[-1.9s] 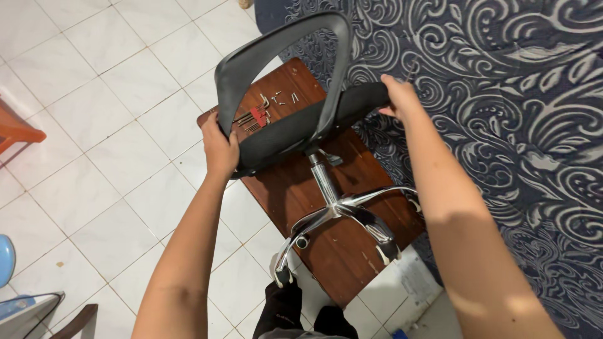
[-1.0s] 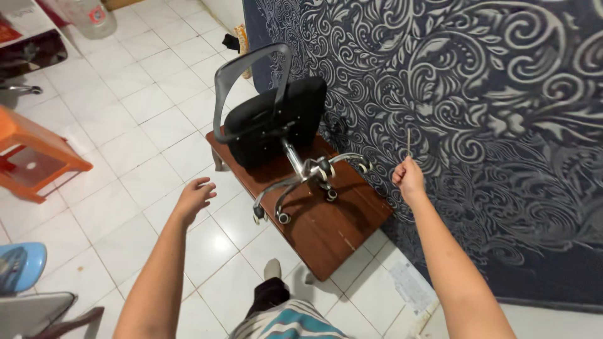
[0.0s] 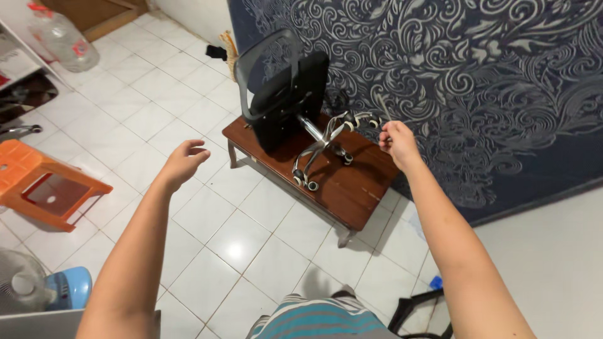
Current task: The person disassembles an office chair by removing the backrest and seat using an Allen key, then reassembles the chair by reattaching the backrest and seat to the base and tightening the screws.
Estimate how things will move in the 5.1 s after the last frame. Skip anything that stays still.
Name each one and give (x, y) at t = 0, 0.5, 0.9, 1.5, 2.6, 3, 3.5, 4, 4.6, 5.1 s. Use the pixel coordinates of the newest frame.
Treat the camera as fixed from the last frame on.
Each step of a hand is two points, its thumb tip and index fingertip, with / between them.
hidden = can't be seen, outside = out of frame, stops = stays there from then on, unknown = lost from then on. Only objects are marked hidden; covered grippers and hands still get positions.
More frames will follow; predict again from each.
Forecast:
silver Allen key: (384, 109) (334, 102) (297, 118) (287, 128) (264, 119) (264, 115) (264, 120) (263, 123) (264, 121) (264, 117)
left hand: (208, 153)/(203, 144) (199, 144)/(195, 138) (232, 109)/(227, 99) (262, 93)/(260, 75) (256, 117)/(256, 85) (247, 114)/(255, 91) stops
right hand: (390, 124)/(386, 130) (343, 114)/(341, 118) (304, 127)/(300, 130) (291, 136)/(286, 138) (271, 126)/(269, 129) (269, 119)/(267, 125) (275, 125)/(273, 127) (274, 127)/(271, 130) (276, 128)/(269, 126) (272, 125)/(272, 124)

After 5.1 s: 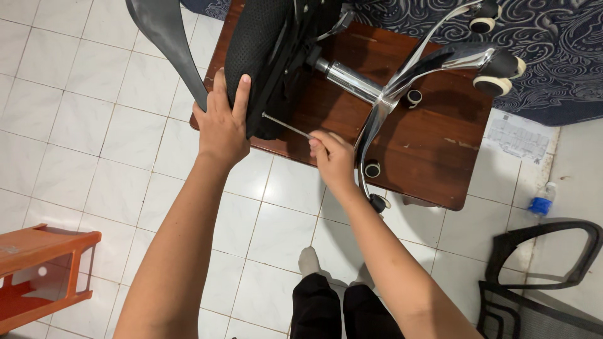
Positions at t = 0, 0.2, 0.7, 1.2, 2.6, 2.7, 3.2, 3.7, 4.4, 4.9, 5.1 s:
right hand: (315, 139)/(311, 135) (318, 132)/(318, 121) (323, 131)/(311, 135) (309, 145)/(302, 151) (310, 144)/(301, 147) (309, 145)/(304, 143) (321, 132)/(314, 129) (322, 132)/(307, 136) (313, 139)/(308, 146) (320, 127)/(306, 129) (319, 132)/(308, 130)

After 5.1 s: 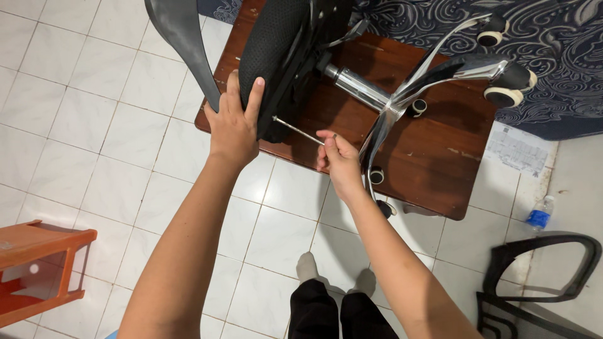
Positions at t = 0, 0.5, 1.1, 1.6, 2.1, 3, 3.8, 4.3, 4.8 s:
left hand: (248, 129)/(258, 78) (251, 128)/(259, 78) (274, 140)/(255, 113) (295, 127)/(299, 128) (294, 129)/(296, 121) (282, 124)/(283, 125) (268, 122)/(279, 115) stops
right hand: (328, 137)/(317, 135) (333, 140)/(318, 134) (322, 147)/(320, 141) (323, 146)/(325, 128) (318, 148)/(316, 141) (323, 150)/(320, 136) (327, 144)/(318, 141) (321, 153)/(326, 133) (323, 149)/(323, 140)

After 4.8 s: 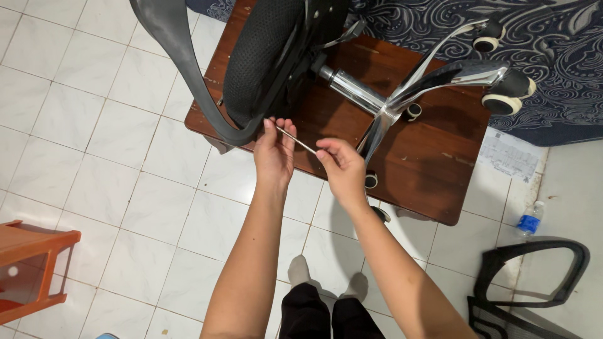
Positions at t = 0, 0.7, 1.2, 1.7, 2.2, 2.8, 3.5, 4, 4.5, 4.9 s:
right hand: (319, 152)/(320, 142) (318, 152)/(320, 138) (319, 146)/(315, 142) (316, 155)/(312, 142) (319, 154)/(309, 155) (317, 157)/(318, 137) (330, 146)/(325, 137) (322, 156)/(317, 148) (325, 148)/(317, 145) (326, 154)/(322, 147)

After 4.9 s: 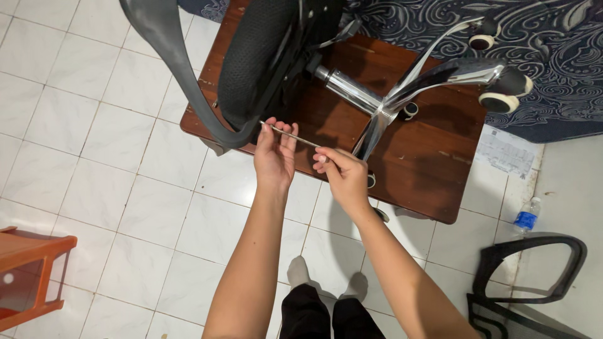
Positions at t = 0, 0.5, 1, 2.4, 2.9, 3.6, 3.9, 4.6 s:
silver Allen key: (295, 137) (372, 154) (482, 192) (492, 215) (465, 196) (362, 143) (359, 138) (342, 97)
small silver screw: (264, 123) (307, 117) (478, 173) (443, 177) stops
left hand: (263, 125)/(274, 121) (313, 123)/(317, 116) (470, 181)/(465, 179) (439, 202)/(433, 180) (461, 201)/(459, 181) (313, 66)/(292, 15) (318, 76)/(285, 13) (302, 75)/outside
right hand: (322, 155)/(318, 148) (403, 164)/(396, 159) (505, 212)/(497, 206) (499, 235)/(491, 233) (465, 220)/(456, 223) (382, 166)/(378, 160) (378, 163)/(370, 147) (357, 114)/(355, 105)

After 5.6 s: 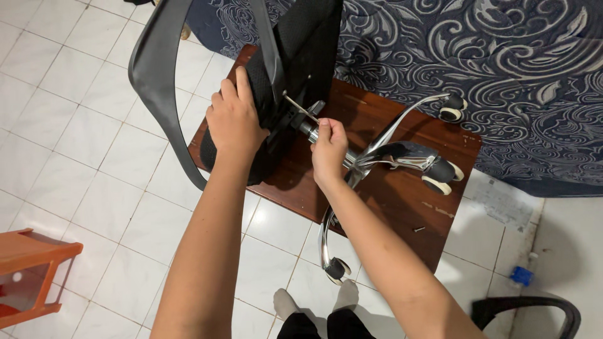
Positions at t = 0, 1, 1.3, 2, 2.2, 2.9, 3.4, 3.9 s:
right hand: (324, 119)/(317, 123) (333, 121)/(324, 121) (345, 127)/(322, 126) (341, 123)/(333, 136) (338, 123)/(334, 136) (332, 122)/(330, 134) (330, 128)/(331, 129) (337, 126)/(320, 118)

